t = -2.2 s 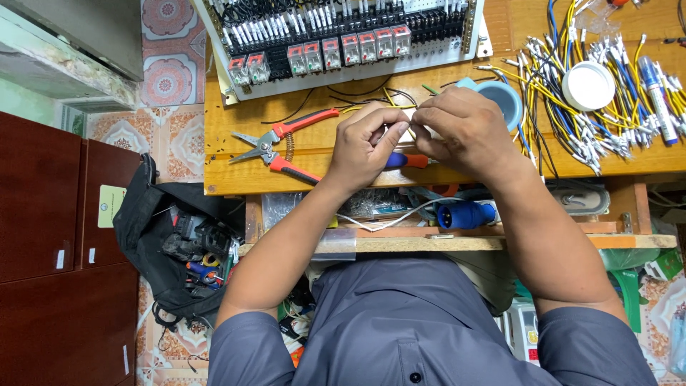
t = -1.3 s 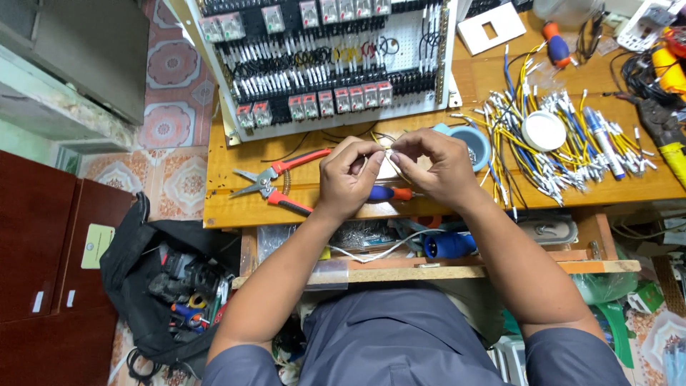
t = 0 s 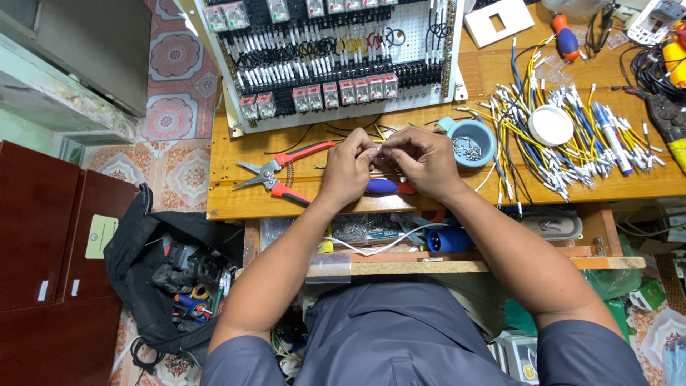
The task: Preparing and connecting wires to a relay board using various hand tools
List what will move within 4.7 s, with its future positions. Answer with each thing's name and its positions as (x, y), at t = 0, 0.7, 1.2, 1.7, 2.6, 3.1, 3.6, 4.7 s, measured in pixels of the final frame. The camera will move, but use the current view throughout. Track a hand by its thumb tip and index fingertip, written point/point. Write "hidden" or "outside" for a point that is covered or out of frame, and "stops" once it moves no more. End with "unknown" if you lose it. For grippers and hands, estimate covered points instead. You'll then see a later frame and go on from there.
left hand: (374, 147)/(375, 152) (374, 149)/(376, 153) (382, 147)/(383, 151) (382, 143)/(385, 143) (376, 149)/(376, 154) (376, 148)/(376, 153) (376, 141)/(378, 143) (380, 142)/(383, 142)

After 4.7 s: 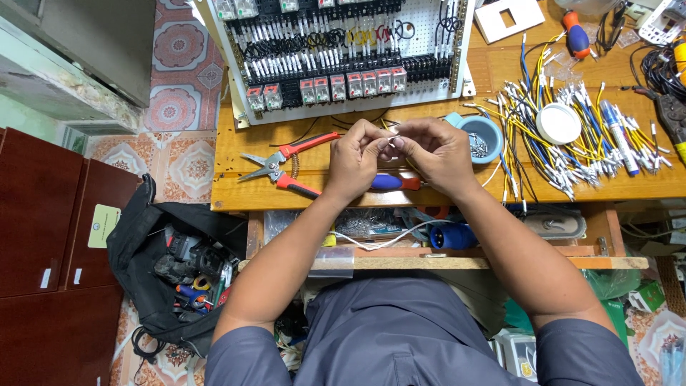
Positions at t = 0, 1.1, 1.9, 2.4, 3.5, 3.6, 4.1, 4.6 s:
left hand: (387, 136)/(389, 136) (386, 140)/(387, 145) (388, 139)/(390, 142) (392, 142)/(391, 144) (391, 139)/(389, 145) (391, 139)/(389, 147) (390, 144)/(387, 152) (385, 145)/(384, 153)
right hand: (396, 139)/(399, 127) (391, 145)/(395, 141) (392, 144)/(395, 134) (404, 146)/(405, 142) (402, 140)/(402, 142) (401, 141)/(401, 143) (398, 145)/(398, 151) (398, 147)/(400, 153)

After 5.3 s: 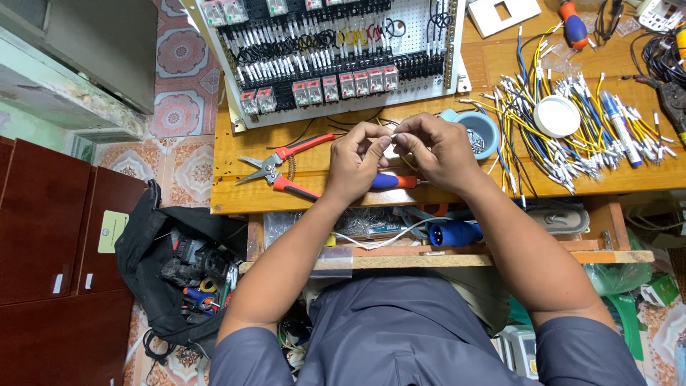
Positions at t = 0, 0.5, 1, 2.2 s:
short black wire with white sleeve: (392, 138) (392, 136) (390, 150) (397, 223)
left hand: (389, 136)/(392, 134) (384, 132)/(386, 136) (388, 143)/(387, 148) (398, 214)/(373, 221)
right hand: (398, 134)/(396, 134) (401, 131)/(398, 132) (393, 152)/(396, 156) (402, 236)/(411, 237)

